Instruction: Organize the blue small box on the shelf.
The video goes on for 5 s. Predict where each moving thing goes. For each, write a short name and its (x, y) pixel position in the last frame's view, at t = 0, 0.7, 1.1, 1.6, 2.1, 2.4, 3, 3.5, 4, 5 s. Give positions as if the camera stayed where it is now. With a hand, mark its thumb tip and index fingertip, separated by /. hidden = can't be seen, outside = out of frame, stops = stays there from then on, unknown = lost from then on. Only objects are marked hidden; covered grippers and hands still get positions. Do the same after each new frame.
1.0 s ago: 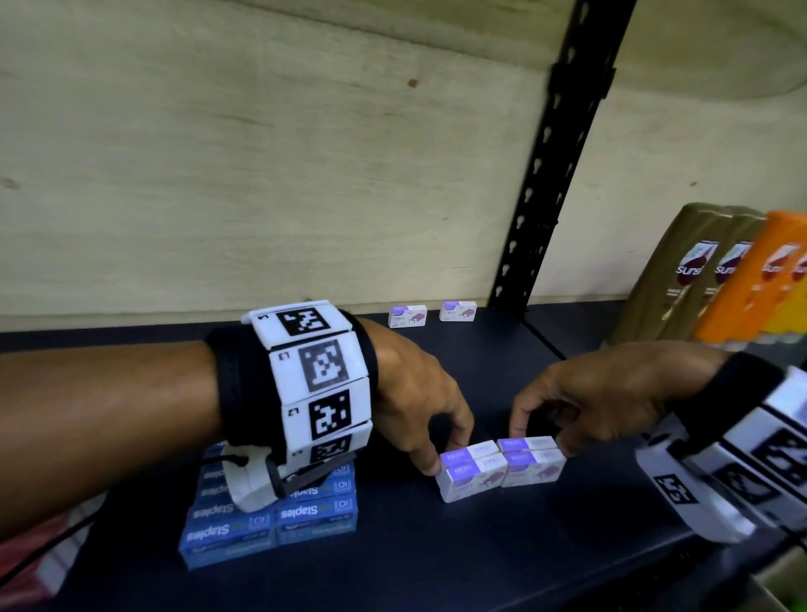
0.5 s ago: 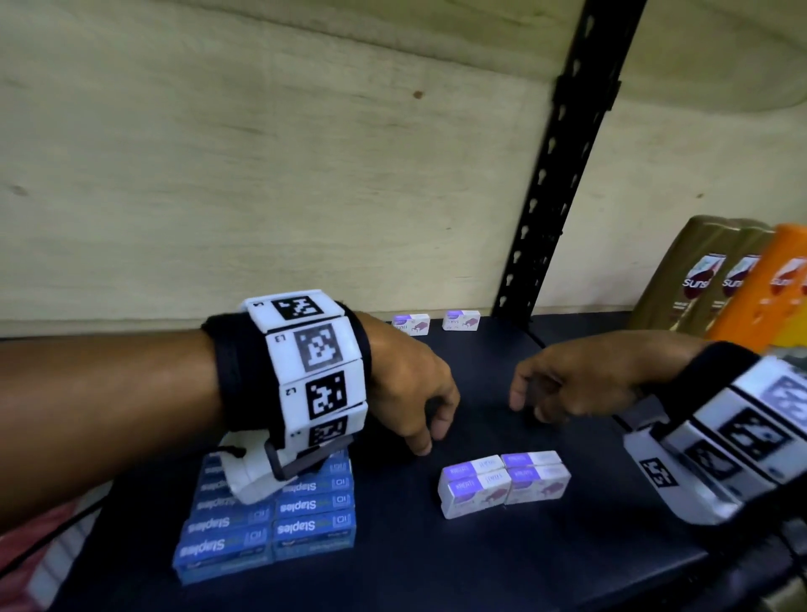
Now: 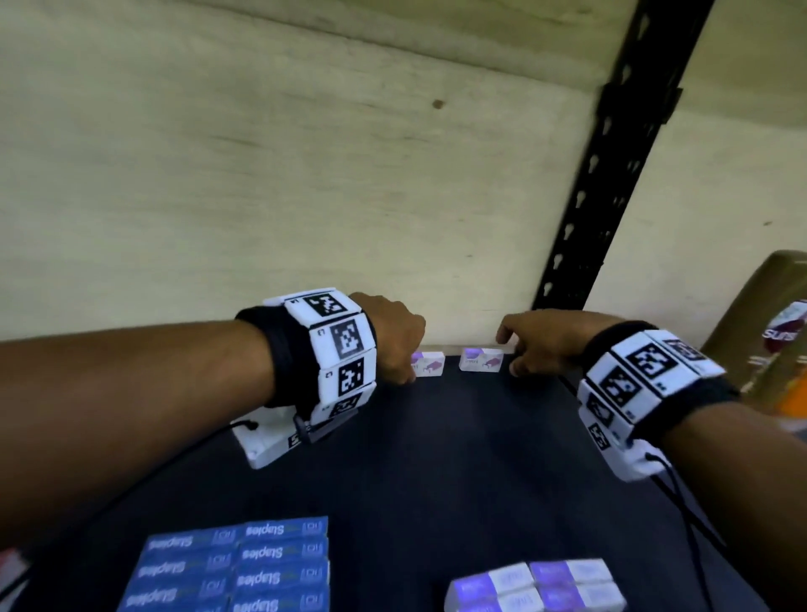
small purple and white box: (426, 363) (440, 415) (451, 507) (459, 589) (471, 594) (487, 584) (505, 577) (510, 558) (504, 560) hidden
small purple and white box: (480, 360) (505, 412) (541, 496) (576, 566) (583, 584) (579, 578) (570, 576) (569, 557) (566, 557) hidden
left hand: (409, 370)/(411, 350) (429, 422)/(409, 406) (436, 504)/(420, 479) (437, 579)/(421, 543) outside/(476, 529) outside/(467, 549) outside/(479, 563) outside/(489, 543) outside/(481, 541) outside/(222, 555)
right hand: (509, 368)/(499, 336) (529, 420)/(525, 409) (578, 498)/(560, 477) (612, 577)/(584, 548) outside/(550, 556) outside/(541, 557) outside/(531, 552) outside/(530, 541) outside/(528, 540) outside/(283, 551)

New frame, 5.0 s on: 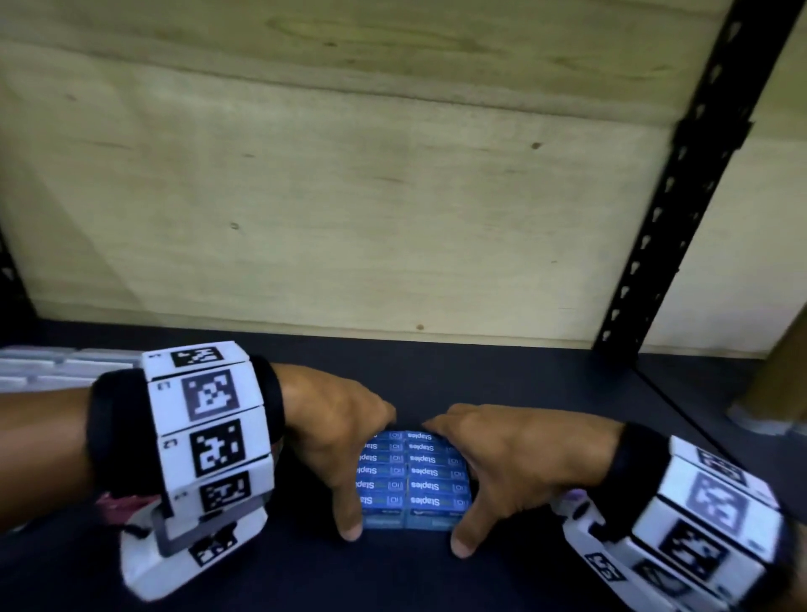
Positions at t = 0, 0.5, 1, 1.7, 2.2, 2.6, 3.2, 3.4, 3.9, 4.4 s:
left hand: (357, 538)/(391, 449) (339, 531)/(387, 438) (140, 516)/(200, 413) (111, 518)/(192, 433) outside/(39, 330) outside outside outside outside outside/(39, 346)
right hand: (454, 557)/(429, 453) (445, 562)/(405, 417) (273, 532)/(285, 411) (220, 537)/(252, 443) (134, 476)/(187, 364) (107, 371)/(125, 335) (114, 365)/(109, 356) (112, 361)/(107, 356) (105, 365)/(102, 357) (74, 373)/(105, 367)

